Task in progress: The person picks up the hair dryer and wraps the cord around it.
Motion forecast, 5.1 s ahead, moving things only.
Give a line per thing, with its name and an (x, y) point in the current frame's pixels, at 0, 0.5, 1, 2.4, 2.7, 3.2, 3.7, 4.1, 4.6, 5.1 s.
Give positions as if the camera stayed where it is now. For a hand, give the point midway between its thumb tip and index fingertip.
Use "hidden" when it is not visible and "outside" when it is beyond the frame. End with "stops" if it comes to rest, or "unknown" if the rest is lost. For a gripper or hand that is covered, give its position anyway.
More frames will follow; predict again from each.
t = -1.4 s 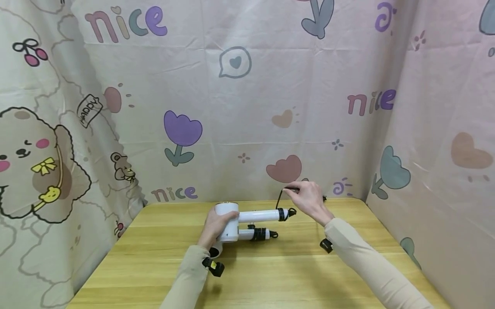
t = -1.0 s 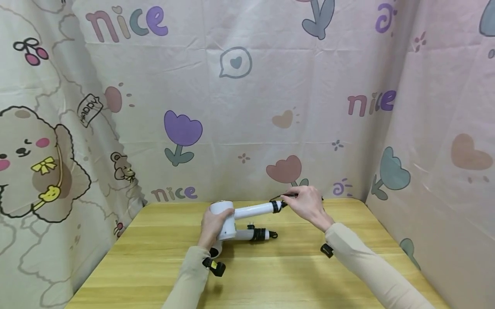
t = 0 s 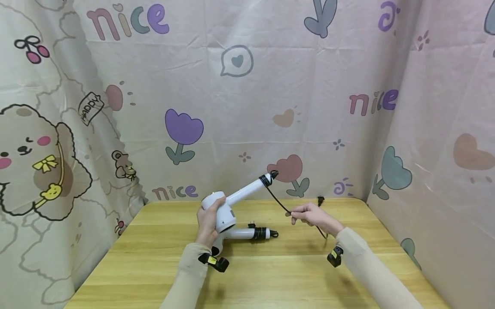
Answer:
white hair dryer with black cord: (234, 199) (238, 204) (243, 212) (245, 222) (245, 220) (246, 220) (246, 217) (248, 218) (243, 212) (237, 206)
left hand: (214, 199) (219, 204) (228, 210) (227, 215) (229, 215) (229, 213) (228, 211) (229, 210) (223, 207) (216, 202)
right hand: (285, 216) (294, 218) (293, 202) (286, 187) (287, 186) (288, 185) (286, 182) (285, 184) (283, 190) (278, 204)

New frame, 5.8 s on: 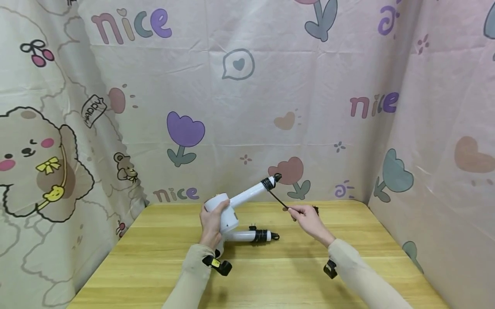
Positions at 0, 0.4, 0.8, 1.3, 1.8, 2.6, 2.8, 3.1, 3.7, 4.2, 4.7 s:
white hair dryer with black cord: (237, 201) (241, 205) (248, 215) (248, 221) (248, 223) (250, 223) (249, 222) (246, 218) (239, 206) (239, 202) (236, 197)
left hand: (215, 201) (221, 204) (230, 212) (230, 216) (230, 218) (231, 217) (230, 216) (226, 213) (218, 202) (218, 200) (216, 198)
right hand: (282, 212) (288, 218) (293, 207) (285, 196) (283, 195) (277, 197) (276, 198) (276, 200) (275, 203) (276, 213) (285, 217)

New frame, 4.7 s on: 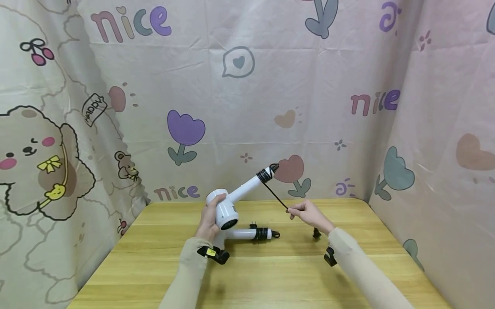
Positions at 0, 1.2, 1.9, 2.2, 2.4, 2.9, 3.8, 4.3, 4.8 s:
white hair dryer with black cord: (237, 195) (247, 219) (251, 222) (250, 221) (247, 216) (243, 207) (238, 202) stops
left hand: (216, 197) (231, 211) (232, 214) (232, 213) (228, 211) (220, 203) (217, 201) (218, 203) (219, 204)
right hand: (285, 215) (289, 189) (282, 182) (281, 183) (280, 188) (279, 199) (278, 215) (279, 215) (290, 225)

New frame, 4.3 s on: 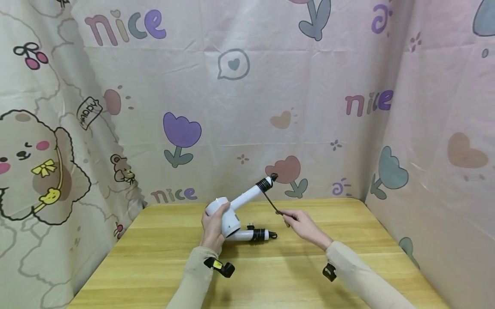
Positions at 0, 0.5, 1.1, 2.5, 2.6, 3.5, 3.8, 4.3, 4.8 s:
white hair dryer with black cord: (237, 203) (237, 203) (244, 213) (251, 224) (251, 223) (248, 207) (250, 207) (255, 211) (259, 213)
left hand: (215, 204) (216, 206) (229, 214) (233, 217) (232, 215) (227, 203) (229, 204) (238, 211) (242, 214)
right hand: (276, 215) (287, 225) (288, 208) (278, 200) (278, 201) (278, 206) (279, 208) (279, 210) (280, 205)

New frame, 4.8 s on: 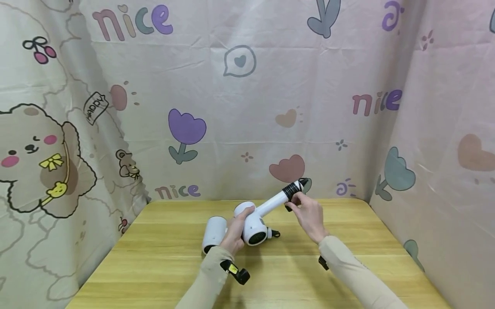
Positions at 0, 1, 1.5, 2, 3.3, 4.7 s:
white hair dryer with black cord: (263, 211) (270, 221) (276, 222) (289, 224) (307, 237) (314, 247)
left hand: (246, 212) (250, 216) (258, 210) (273, 223) (285, 231) (291, 246)
right hand: (284, 204) (284, 216) (289, 221) (301, 232) (321, 239) (318, 230)

